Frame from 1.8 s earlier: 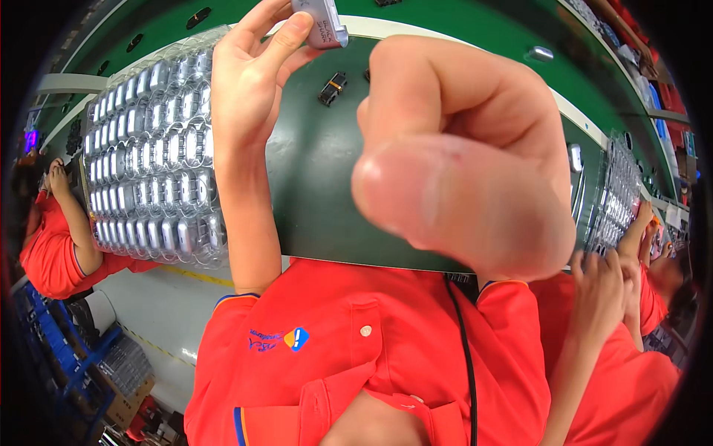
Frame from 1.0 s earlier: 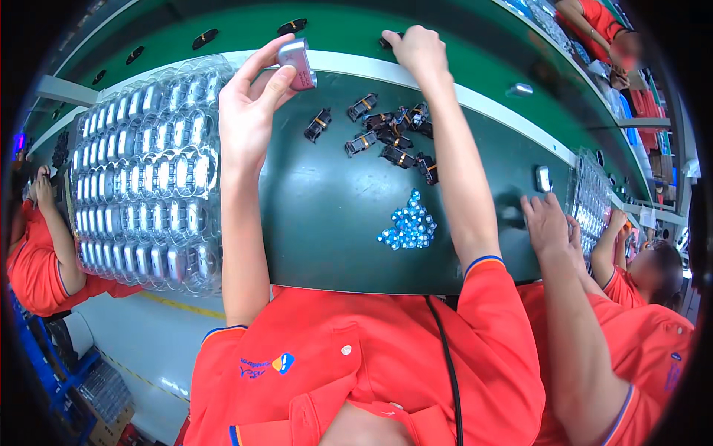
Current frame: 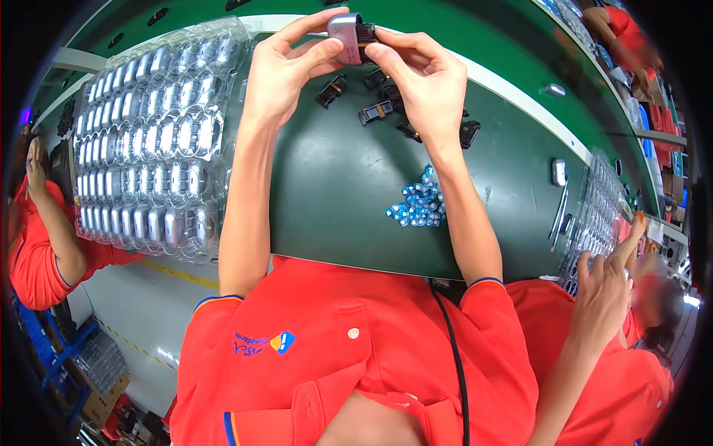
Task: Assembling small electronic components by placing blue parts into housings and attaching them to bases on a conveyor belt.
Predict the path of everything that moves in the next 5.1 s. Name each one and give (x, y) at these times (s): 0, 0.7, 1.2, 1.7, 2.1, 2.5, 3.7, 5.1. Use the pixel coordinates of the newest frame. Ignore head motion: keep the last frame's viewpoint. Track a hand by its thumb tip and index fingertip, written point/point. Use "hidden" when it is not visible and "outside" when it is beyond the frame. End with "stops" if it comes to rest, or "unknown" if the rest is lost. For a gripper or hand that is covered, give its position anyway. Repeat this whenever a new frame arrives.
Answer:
silver housing shell: (345, 38) (345, 41) (344, 39) (334, 48) (346, 54) (326, 47) (329, 33) hidden
black electronic base: (365, 33) (380, 35) (377, 31) (360, 46) (356, 65) (333, 57) (335, 42) hidden
left hand: (329, 44)/(331, 20) (317, 50)/(313, 26) (319, 50)/(315, 26) (315, 55)/(314, 29) (317, 63)/(328, 36) (310, 62)/(318, 38) (344, 38)/(342, 4) (365, 62)/(368, 28)
right hand: (365, 52)/(372, 33) (361, 49)/(361, 40) (359, 51)/(363, 38) (358, 52)/(345, 43) (356, 69)/(324, 53) (337, 71)/(317, 46) (356, 50)/(355, 18) (440, 180)/(441, 170)

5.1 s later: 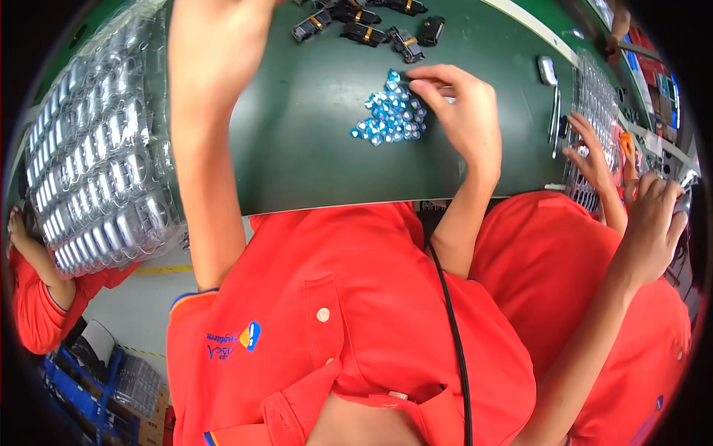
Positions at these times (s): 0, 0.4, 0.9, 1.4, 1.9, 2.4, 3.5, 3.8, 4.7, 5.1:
right hand: (430, 86)/(428, 76) (430, 97)/(433, 91) outside outside outside outside outside outside (420, 90)/(413, 76) (428, 113)/(430, 96)

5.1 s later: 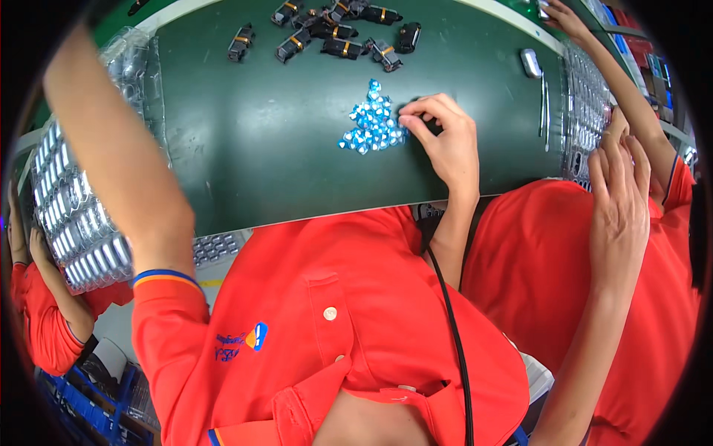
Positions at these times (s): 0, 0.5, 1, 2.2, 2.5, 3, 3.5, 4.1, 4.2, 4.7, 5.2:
right hand: (413, 121)/(413, 105) outside outside outside outside outside outside outside outside outside outside

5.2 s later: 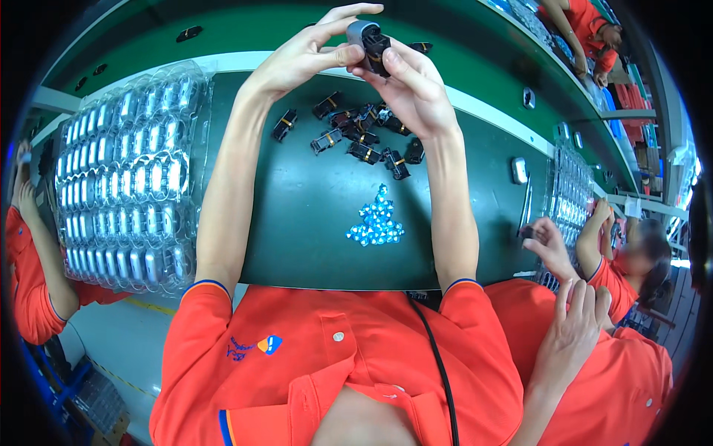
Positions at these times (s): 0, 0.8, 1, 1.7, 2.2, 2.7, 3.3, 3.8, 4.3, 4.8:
silver housing shell: (359, 40) (476, 55) (467, 60) (542, 118) stops
silver housing shell: hidden hidden hidden hidden hidden hidden (342, 187) (319, 152) (323, 159) (322, 159)
black electronic base: (273, 27) (273, 27) (340, 33) (164, 202) hidden hidden hidden hidden hidden hidden
black electronic base: (420, 48) (420, 48) (420, 48) (334, 99) hidden hidden hidden hidden hidden hidden
left hand: (365, 39)/(376, 14) (331, 20)/(331, 4) (331, 35)/(332, 19) (261, 126)/(250, 105) (76, 189)/(74, 177) (75, 204)/(65, 187) (338, 189)/(341, 157) (314, 160)/(315, 131) (315, 163)/(317, 137) (316, 165)/(319, 139)
right hand: (389, 51)/(355, 38) (472, 54)/(485, 44) (460, 62)/(473, 47) (347, 97)/(341, 87) (403, 153)/(399, 133) (410, 233)/(413, 220) (416, 225)/(419, 218) (411, 187)/(409, 180) (411, 199)/(407, 192) (405, 193)/(405, 180)

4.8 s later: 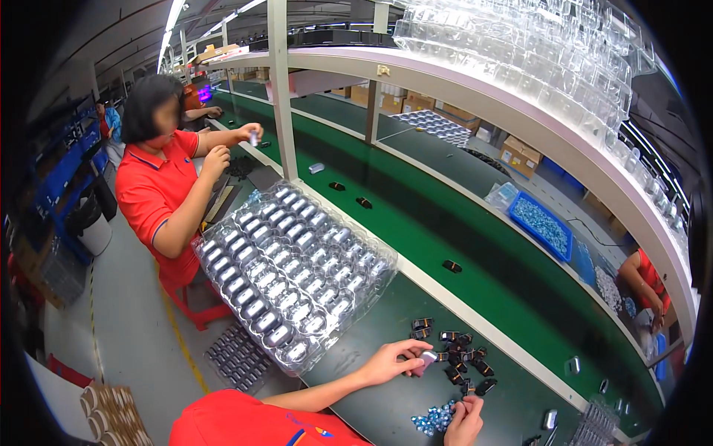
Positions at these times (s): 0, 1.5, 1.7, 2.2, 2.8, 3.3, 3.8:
silver housing shell: (426, 360) (453, 327) (451, 330) (441, 306) (421, 286) (429, 294) (428, 293)
black electronic base: (451, 265) (451, 265) (451, 265) (451, 265) (449, 291) (443, 307) (439, 307)
left hand: (421, 362)/(430, 348) (453, 319)/(456, 311) (451, 326)/(455, 318) (430, 316)/(439, 300) (419, 289)/(419, 280) (428, 297)/(427, 289) (426, 296)/(427, 290)
right hand: (461, 407)/(465, 399) (468, 319)/(471, 312) (466, 323)/(464, 317) (466, 297)/(463, 298) (454, 293)/(459, 277) (440, 307)/(451, 293) (437, 308)/(447, 294)

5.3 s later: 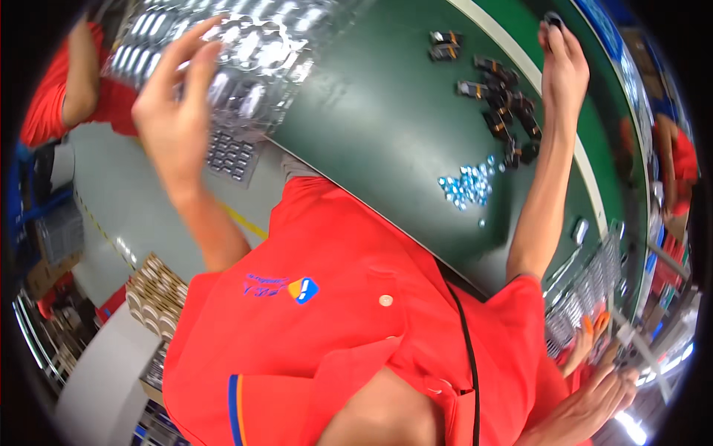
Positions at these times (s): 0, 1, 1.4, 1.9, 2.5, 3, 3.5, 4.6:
silver housing shell: (553, 22) hidden hidden hidden (608, 73) stops
silver housing shell: hidden (460, 78) (469, 95) (469, 105) (486, 87) outside outside (490, 26)
black electronic base: outside outside outside outside outside outside outside (509, 33)
left hand: (216, 50)/(213, 24) (459, 75)/(476, 58) (458, 88)/(475, 75) (461, 94)/(487, 93) (467, 88)/(496, 94) outside outside (480, 24)/(498, 4)
right hand: (561, 41)/(548, 27) (499, 168)/(503, 169) (495, 135)/(495, 128) (480, 101)/(474, 95) (478, 75)/(484, 59) outside (479, 9)/outside (513, 34)/(468, 19)

